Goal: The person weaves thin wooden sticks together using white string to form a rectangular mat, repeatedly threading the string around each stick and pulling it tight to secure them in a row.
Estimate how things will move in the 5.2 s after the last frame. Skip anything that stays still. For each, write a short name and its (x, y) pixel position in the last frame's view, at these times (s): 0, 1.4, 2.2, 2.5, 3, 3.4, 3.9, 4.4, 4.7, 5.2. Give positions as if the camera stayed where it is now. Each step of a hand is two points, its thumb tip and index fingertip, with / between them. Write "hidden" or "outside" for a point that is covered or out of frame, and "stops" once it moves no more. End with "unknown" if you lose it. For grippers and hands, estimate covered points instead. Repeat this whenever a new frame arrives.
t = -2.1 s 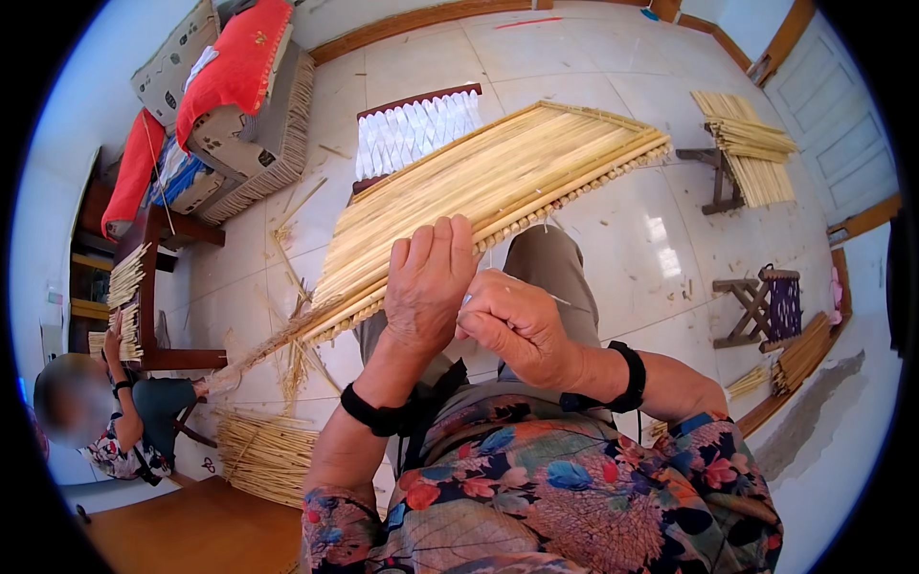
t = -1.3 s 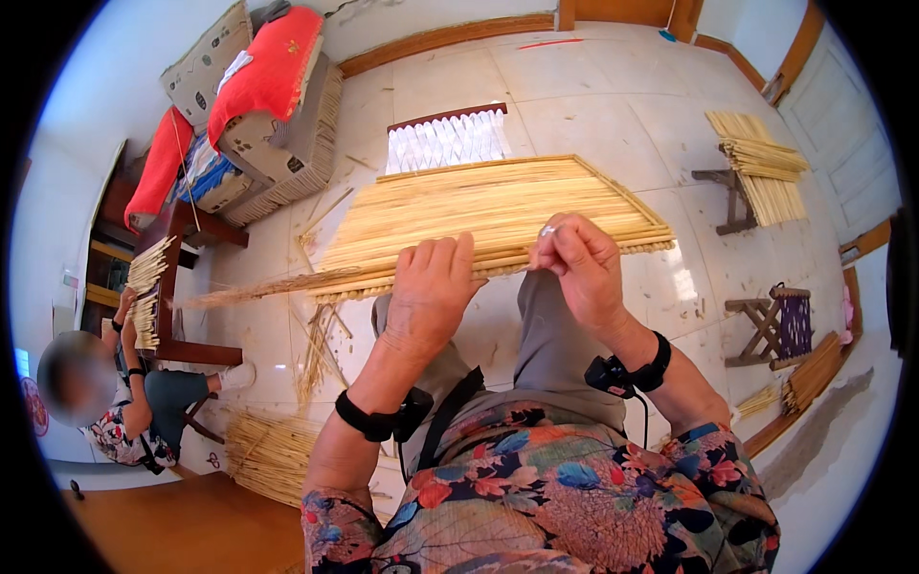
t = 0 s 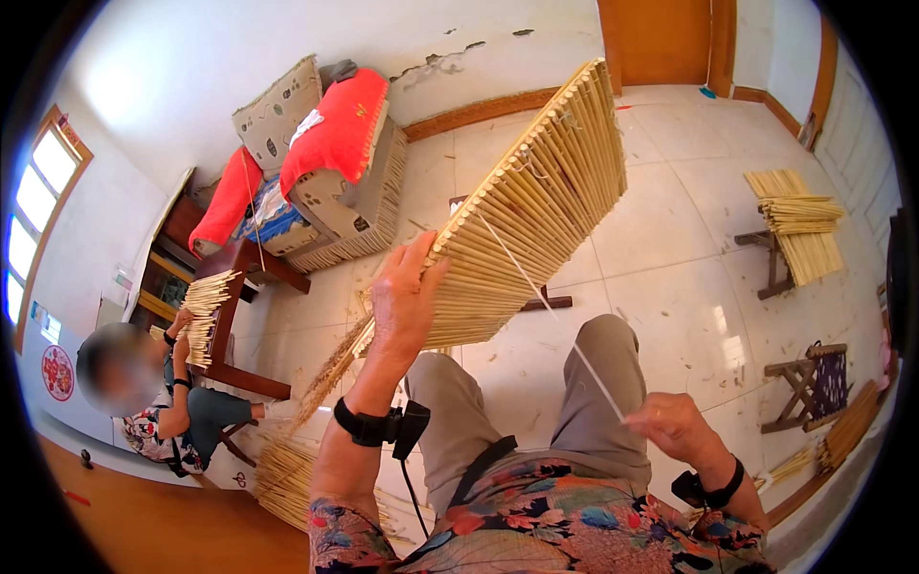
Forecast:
woven stick mat: (517, 222) (519, 254) (553, 258) (556, 261) (558, 257) (558, 255) (551, 255) (592, 310) (562, 320) (487, 278)
white string: (554, 316) (624, 267) (583, 337) (514, 300) (513, 311) (513, 309) (517, 313) (570, 379) (559, 387) (529, 332)
metal sewing needle: hidden (762, 298) (607, 298) (512, 284) (506, 286) (505, 285) (509, 287) hidden hidden hidden
left hand: (442, 263)/(429, 233) (441, 300)/(431, 270) (454, 317)/(445, 285) (452, 328)/(442, 291) (454, 336)/(447, 299) (454, 337)/(446, 299) (457, 342)/(449, 303) (502, 387)/(504, 343) (485, 386)/(495, 344) (437, 354)/(440, 325)
right hand: (639, 416)/(635, 414) (776, 305)/(776, 301) (626, 298)/(620, 281) (529, 302)/(521, 287) (528, 306)/(516, 289) (529, 306)/(513, 289) (533, 309)/(516, 291) (584, 370)/(580, 354) (584, 384)/(583, 360) (528, 354)/(526, 324)

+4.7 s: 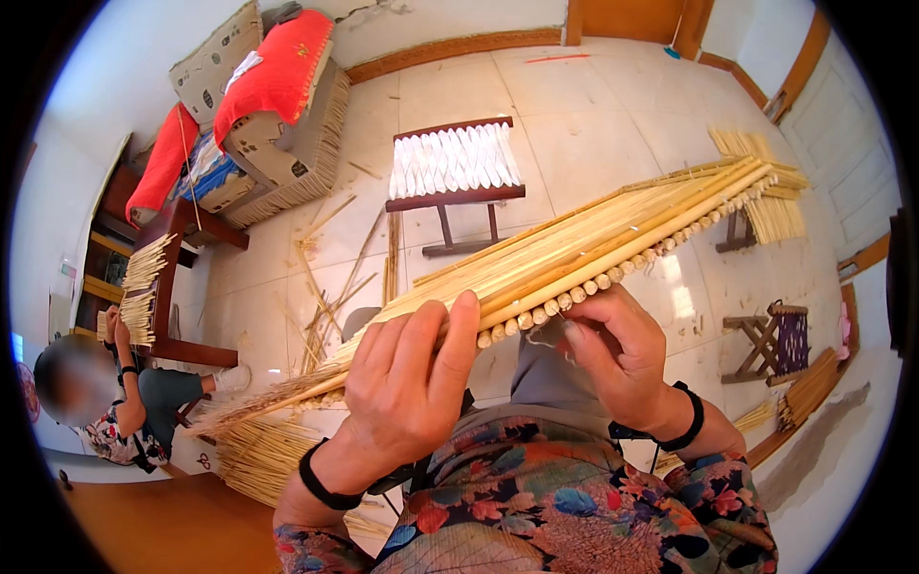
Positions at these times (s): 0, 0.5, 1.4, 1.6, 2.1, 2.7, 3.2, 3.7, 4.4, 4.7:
woven stick mat: (538, 261) (448, 212) (483, 256) (479, 250) (473, 236) (467, 242) (468, 244) (466, 246) (466, 252) (469, 255)
white string: (534, 339) (496, 276) (513, 333) (500, 319) (481, 296) (488, 297) (510, 335) stops
left hand: (449, 341)/(461, 291) (390, 306)/(394, 271) (443, 356)/(458, 312) (431, 344)/(442, 299) (422, 328)/(428, 281) (416, 330)/(425, 284) (421, 331)/(423, 285) (428, 333)/(429, 289) (431, 347)/(433, 296) (431, 350)/(437, 302)
right hand: (562, 335)/(561, 307) (495, 301)/(491, 266) (512, 348)/(503, 329) (503, 328)/(494, 306) (487, 293)/(483, 284) (491, 302)/(485, 291) (494, 300)/(485, 291) (494, 304)/(490, 296) (522, 322)/(504, 311) (520, 321)/(504, 310)

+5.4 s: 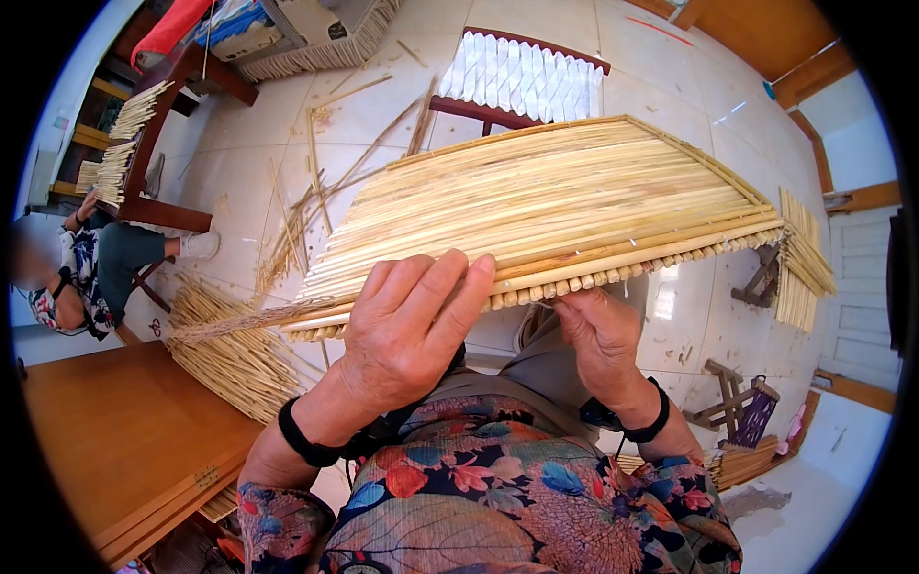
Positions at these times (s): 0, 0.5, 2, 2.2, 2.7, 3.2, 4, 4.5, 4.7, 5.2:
woven stick mat: (531, 208) (528, 210) (527, 215) (520, 210) (509, 206) (503, 199) (490, 196) (473, 189) stops
white string: (543, 307) hidden (524, 331) (522, 328) (521, 319) (530, 326) (515, 265) (651, 184) (612, 222) (524, 206)
metal sewing needle: hidden hidden (515, 271) (526, 269) (533, 258) (522, 267) (517, 231) hidden hidden hidden
left hand: (455, 307)/(479, 259) (456, 311)/(478, 264) (466, 317)/(492, 274) (473, 318)/(500, 273) (493, 309)/(515, 265) (484, 306)/(506, 271) (483, 306)/(506, 272) (479, 297)/(504, 264) (481, 295)/(502, 265) (495, 292)/(501, 269)
right hand: (552, 309)/(545, 288) (543, 306)/(541, 293) (553, 302)/(545, 319) (563, 273)/(556, 294) (566, 254)/(560, 272) (557, 307)/(555, 303) (521, 237)/(525, 228) unknown

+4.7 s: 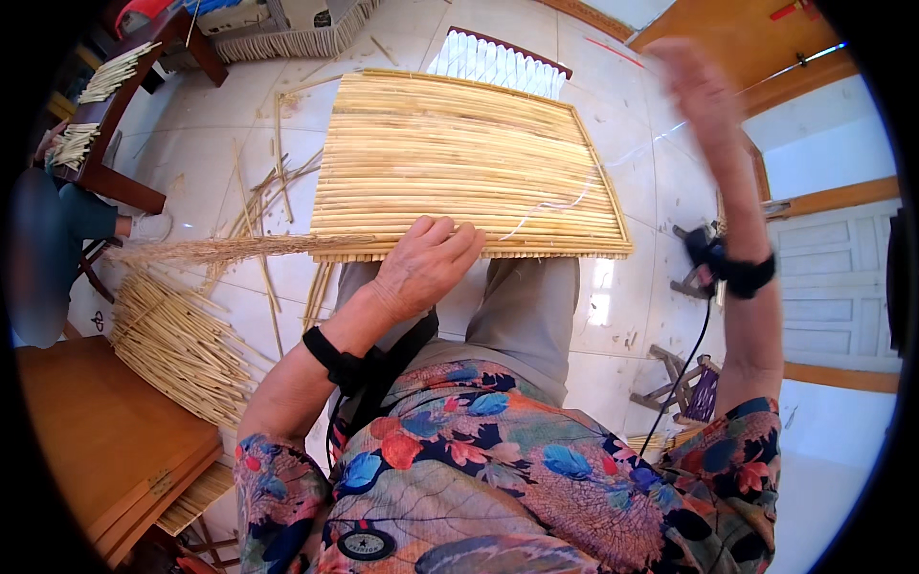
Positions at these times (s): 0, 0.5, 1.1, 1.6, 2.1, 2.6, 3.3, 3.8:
white string: (582, 192) (498, 183) (466, 197) (464, 204) (549, 219) (560, 185) (553, 203) (549, 214)
left hand: (457, 263)/(478, 234) (470, 261)/(477, 238) (475, 265)/(480, 251) (468, 275)/(471, 260) (466, 257)/(473, 244) stops
right hand: (646, 75)/(639, 56) (517, 244)/(522, 236) (458, 252)/(463, 267) (449, 259)/(454, 265) (578, 166)/(582, 167) (516, 246)/(508, 235) (499, 264)/(512, 253) (508, 274)/(503, 276)

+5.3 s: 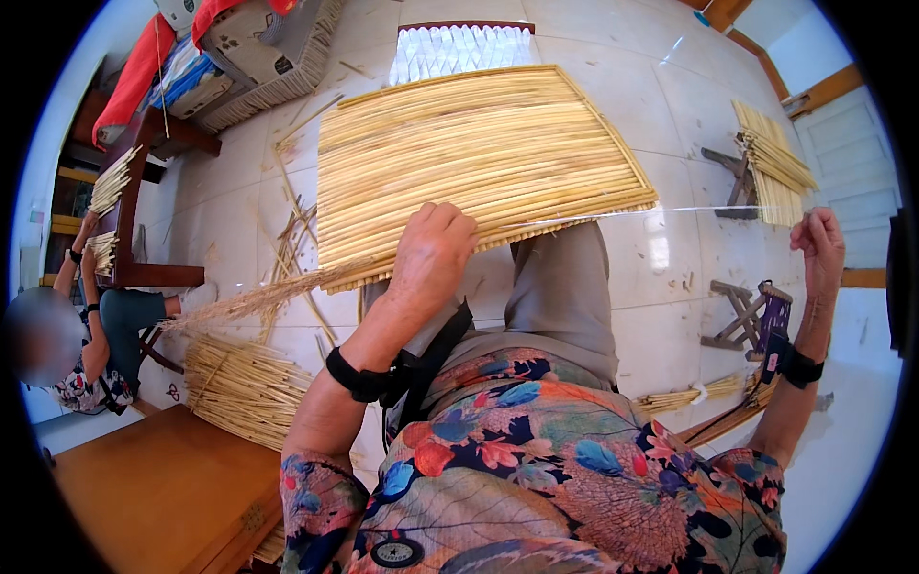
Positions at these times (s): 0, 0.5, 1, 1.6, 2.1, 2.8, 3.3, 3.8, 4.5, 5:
woven stick mat: (471, 165) (466, 166) (468, 166) (467, 164) (465, 166) (467, 169) (451, 167) (439, 167) (463, 166) (461, 168)
white string: (646, 211) (665, 184) (570, 217) (584, 241) (585, 240) (586, 241) (548, 243) (564, 247) (586, 253) (591, 250)
metal sewing needle: hidden hidden (511, 231) (505, 240) (505, 240) (507, 240) (523, 235) (542, 229) (521, 246) (509, 237)
left hand: (472, 240)/(470, 235) (467, 241)/(469, 231) (472, 241)/(469, 236) (468, 246)/(469, 234) (469, 247)/(470, 233) (475, 246)/(474, 238) (487, 241)/(485, 236) (501, 238)/(497, 237) (484, 251)/(485, 246) unknown
right hand: (807, 214)/(802, 210) (841, 163)/(838, 139) (541, 248)/(532, 233) (518, 263)/(511, 237) (520, 259)/(511, 238) (522, 262)/(514, 238) (530, 250)/(529, 234) (557, 251)/(551, 238) (538, 266)/(531, 255) (519, 250)/(527, 248)

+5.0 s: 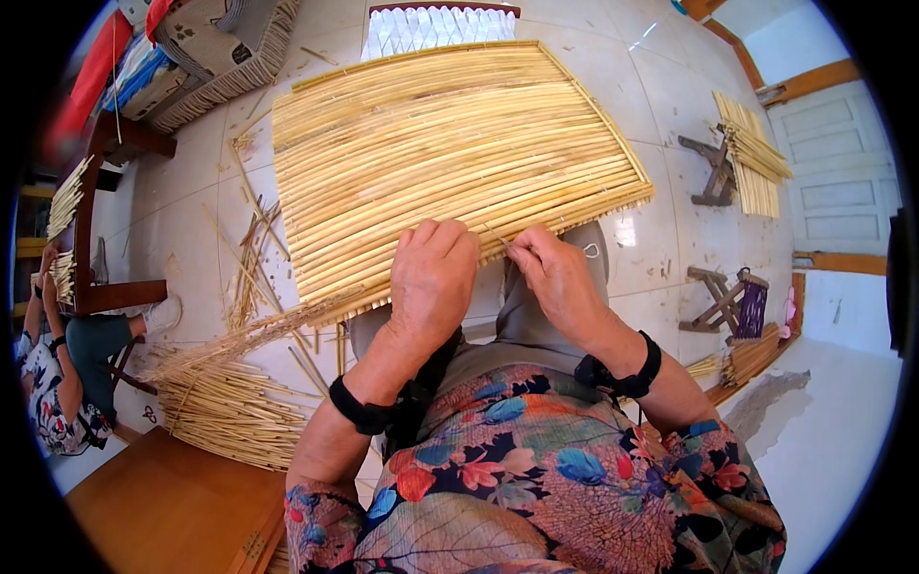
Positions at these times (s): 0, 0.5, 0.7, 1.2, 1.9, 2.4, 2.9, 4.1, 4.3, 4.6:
white string: (589, 251) (590, 250) (590, 250) (586, 250) (496, 223) (530, 152) (514, 199) (528, 185) (552, 192) (527, 210)
metal sewing needle: (500, 238) (499, 237) (502, 236) (482, 215) (451, 151) hidden hidden hidden hidden hidden
right hand: (511, 252)/(519, 249) (513, 251)/(522, 242) (519, 250)/(522, 247) (503, 230)/(507, 226) (440, 134)/(458, 146) (548, 36)/(533, 41) (512, 215)/(508, 208) (549, 146)/(536, 157) (617, 110)/(596, 115) (580, 194)/(575, 190)

